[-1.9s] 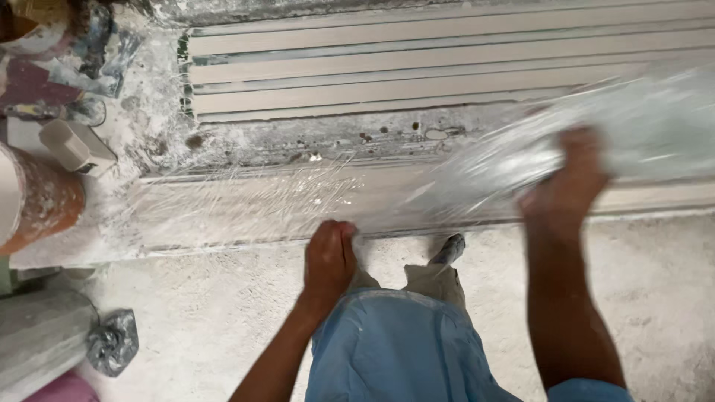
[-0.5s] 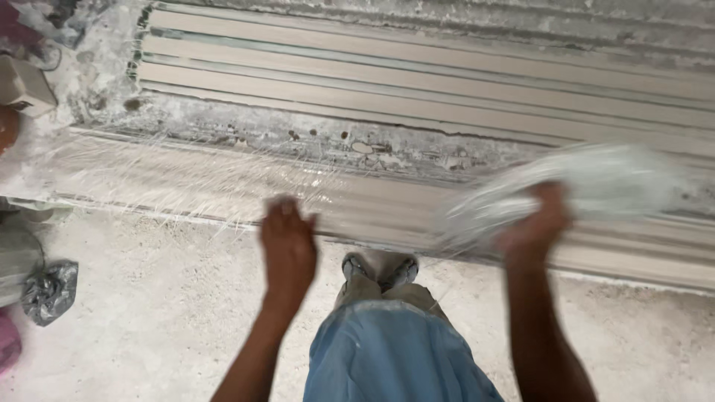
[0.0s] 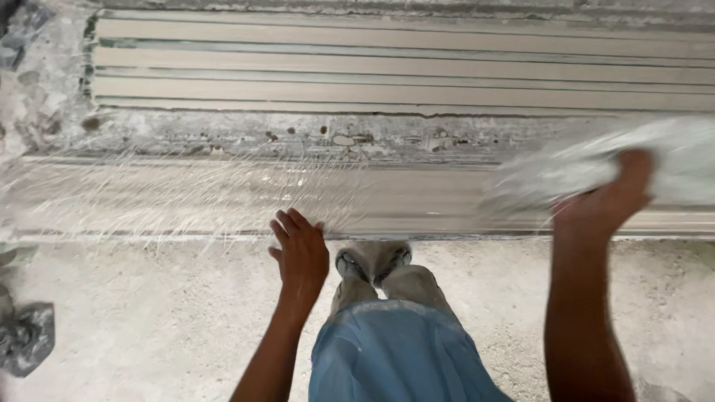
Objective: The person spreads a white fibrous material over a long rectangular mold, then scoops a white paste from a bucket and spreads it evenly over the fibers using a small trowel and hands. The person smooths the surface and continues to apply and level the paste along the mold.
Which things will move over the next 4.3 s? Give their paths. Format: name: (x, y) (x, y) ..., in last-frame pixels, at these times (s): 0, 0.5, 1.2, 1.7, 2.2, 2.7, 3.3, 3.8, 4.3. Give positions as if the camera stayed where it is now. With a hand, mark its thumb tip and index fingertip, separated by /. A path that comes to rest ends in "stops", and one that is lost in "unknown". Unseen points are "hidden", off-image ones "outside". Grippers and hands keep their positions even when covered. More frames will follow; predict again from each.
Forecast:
bundle of white fiber strands: (620, 165) (654, 168) (686, 172) outside outside outside outside outside outside
left hand: (329, 222)/(305, 203) (360, 225)/(354, 216) (470, 216)/(450, 194) (442, 213)/(428, 210) (497, 220)/(491, 221) (551, 226)/(553, 224) (548, 225)/(552, 222) (628, 242)/(628, 234) (657, 236)/(642, 224)
right hand: (614, 153)/(608, 159) (648, 167)/(634, 167) (660, 167)/(646, 168) outside outside (708, 176)/(696, 177) outside (701, 196)/(693, 187) (708, 197)/(701, 191)

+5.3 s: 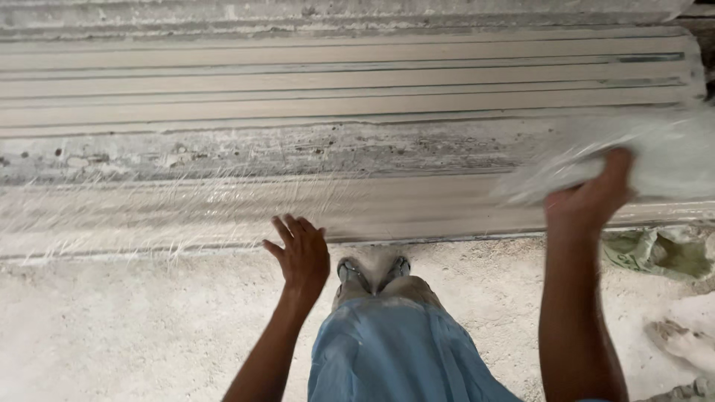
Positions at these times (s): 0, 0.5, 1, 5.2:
bundle of white fiber strands: (620, 156) (672, 142) (706, 143) outside
left hand: (327, 223)/(313, 213) (360, 221)/(359, 215) (437, 213)/(428, 216) (537, 212)/(525, 211)
right hand: (608, 152)/(594, 149) (654, 152)/(648, 149) (698, 130)/(669, 127) outside

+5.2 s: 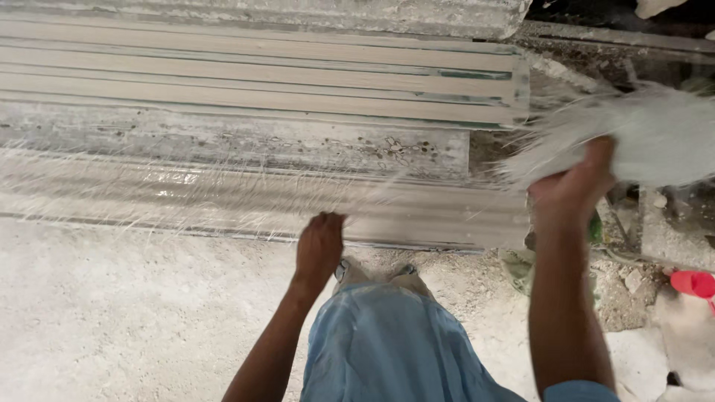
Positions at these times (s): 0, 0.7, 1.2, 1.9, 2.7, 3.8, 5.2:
bundle of white fiber strands: (620, 140) (620, 176) (659, 156) (673, 142) (562, 203) outside (614, 220)
left hand: (339, 221)/(334, 219) (334, 225)/(314, 209) (358, 229)/(355, 227) (387, 218)/(362, 208) (481, 243)/(490, 225) (426, 222)/(419, 206) (441, 225)/(437, 197)
right hand: (582, 141)/(572, 138) (596, 165)/(578, 153) (625, 160)/(603, 156) (631, 144)/(614, 146) (544, 197)/(528, 200) (687, 193)/(656, 184) (607, 219)/(597, 214)

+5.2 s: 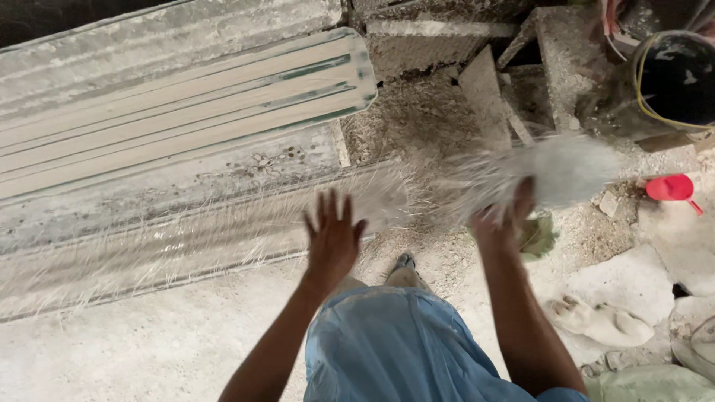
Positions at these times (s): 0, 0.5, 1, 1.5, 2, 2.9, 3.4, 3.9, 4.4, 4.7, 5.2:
bundle of white fiber strands: (542, 176) (669, 129) (523, 158) (569, 47) (370, 139) (243, 123) (169, 135) outside outside outside outside
left hand: (363, 222)/(353, 196) (355, 202)/(348, 207) (395, 204)/(381, 185) (279, 211)/(276, 217) (208, 215)/(194, 207) (118, 259)/(121, 256) (26, 274)/(31, 266) outside outside outside outside
right hand: (532, 178)/(526, 173) (560, 151)/(553, 146) (500, 173)/(498, 167) (498, 78)/(488, 69) (336, 142)/(334, 124) (240, 140)/(230, 119) (153, 145)/(168, 132) (23, 221)/(15, 218) outside outside outside

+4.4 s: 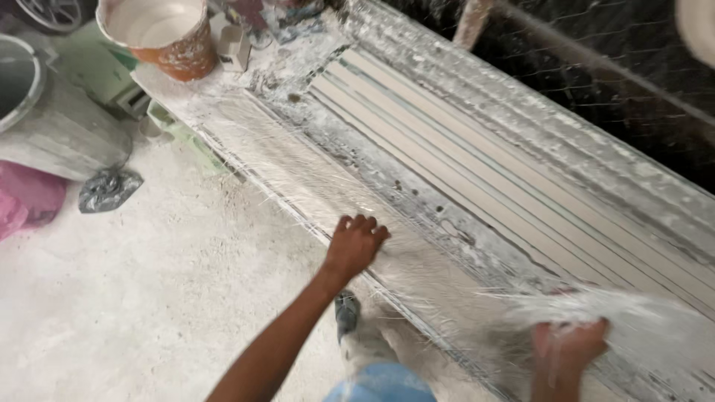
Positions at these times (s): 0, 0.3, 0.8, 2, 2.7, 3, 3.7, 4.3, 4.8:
bundle of white fiber strands: (614, 324) (486, 252) (493, 218) (151, 106) (21, 138) hidden hidden hidden hidden
left hand: (378, 239)/(379, 235) (338, 187)/(338, 168) (280, 152)/(284, 152) (98, 221)/(104, 221) (16, 252)/(20, 255) outside (87, 124)/(86, 99) (252, 152)/(256, 150) (278, 124)/(272, 118)
right hand: (622, 313)/(607, 300) (472, 262)/(464, 258) (483, 202)/(479, 193) (137, 130)/(134, 117) (41, 119)/(14, 99) (14, 106)/(8, 101) (110, 133)/(117, 131) (291, 178)/(310, 174) (387, 272)/(396, 271)

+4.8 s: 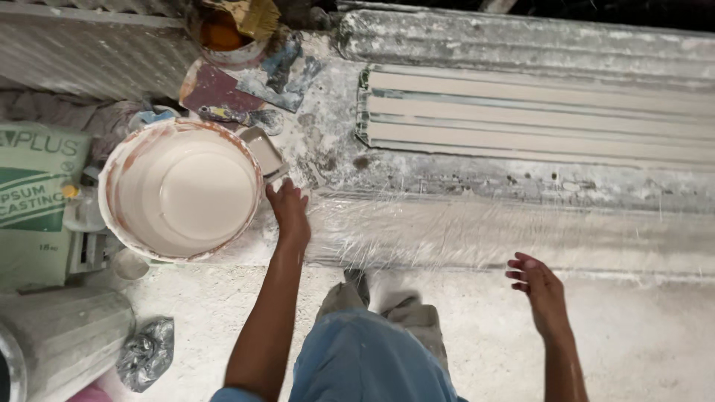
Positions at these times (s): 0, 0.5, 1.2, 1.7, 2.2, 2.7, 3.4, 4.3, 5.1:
small rectangular plastic scoop: (260, 152) (288, 140) (197, 192) (213, 197) (205, 156) (287, 187) (341, 230) (549, 227) (708, 236)
left hand: (291, 177)/(269, 173) (286, 156)/(271, 156) (206, 202)/(185, 175) (216, 198)/(210, 194) (185, 186)/(176, 165) (264, 217)/(254, 196) (319, 235)/(319, 219) (533, 218)/(528, 205) (694, 230)/(693, 216)
right hand: (528, 258)/(519, 250) (493, 228)/(480, 219) (470, 228)/(457, 222) (472, 237)/(459, 230) (504, 235)/(490, 227) (561, 289)/(549, 279) (592, 374)/(582, 360) outside outside

